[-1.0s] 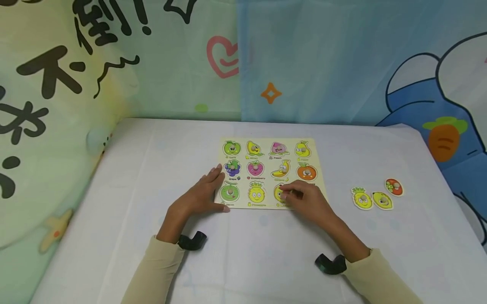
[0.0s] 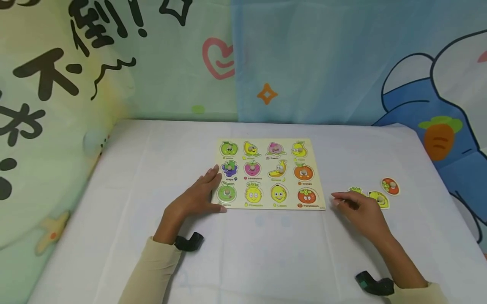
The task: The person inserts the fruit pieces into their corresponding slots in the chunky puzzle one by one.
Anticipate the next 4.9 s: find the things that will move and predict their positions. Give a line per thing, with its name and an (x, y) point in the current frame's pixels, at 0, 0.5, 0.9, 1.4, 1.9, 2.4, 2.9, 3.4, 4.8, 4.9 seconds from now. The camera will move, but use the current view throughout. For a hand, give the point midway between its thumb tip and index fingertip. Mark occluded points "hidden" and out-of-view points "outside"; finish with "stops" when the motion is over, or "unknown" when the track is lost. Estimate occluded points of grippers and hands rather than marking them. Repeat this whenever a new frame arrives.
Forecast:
yellow pineapple puzzle piece: (356, 192) (356, 192) (356, 192) (353, 197) (346, 191) (323, 179) (286, 181) (266, 185) (253, 192) (253, 193)
right hand: (341, 197) (375, 195) (364, 195) (361, 195) (354, 189) (331, 177) (296, 180) (276, 184) (262, 191) (262, 191)

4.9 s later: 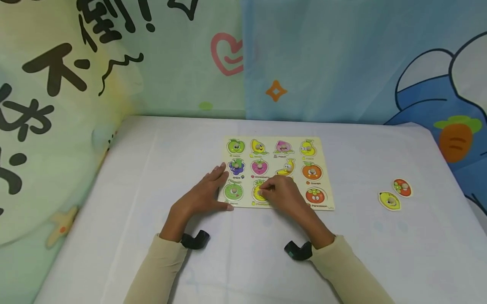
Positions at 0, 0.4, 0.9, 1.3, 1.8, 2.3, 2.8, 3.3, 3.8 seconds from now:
right hand: (269, 190) (269, 189) (269, 188) (272, 186) (296, 181) (316, 180) (343, 184) (365, 189) (399, 197)

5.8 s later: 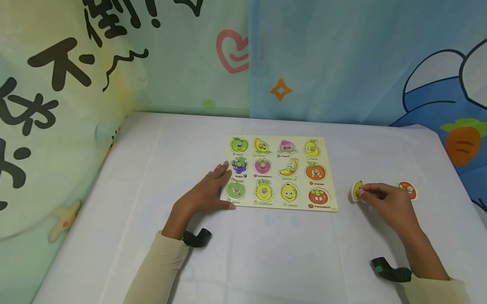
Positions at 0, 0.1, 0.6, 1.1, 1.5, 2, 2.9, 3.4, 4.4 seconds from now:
yellow lemon puzzle piece: (357, 191) (351, 190) (320, 189) (296, 191) (291, 191) stops
right hand: (364, 188) (359, 187) (329, 187) (305, 190) (300, 191) (297, 191) (297, 191) (296, 191) (331, 182)

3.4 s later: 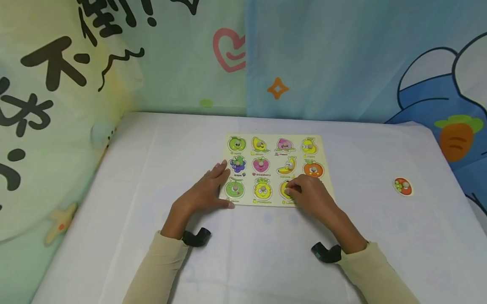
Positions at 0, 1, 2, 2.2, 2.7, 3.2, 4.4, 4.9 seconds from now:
red-orange persimmon puzzle piece: (403, 187) (403, 187) (403, 187) (403, 187) (403, 187) (404, 186) (384, 184) (365, 188)
right hand: (295, 189) (328, 180) (388, 183) (400, 183) (419, 186) (411, 185) (390, 184) (370, 187)

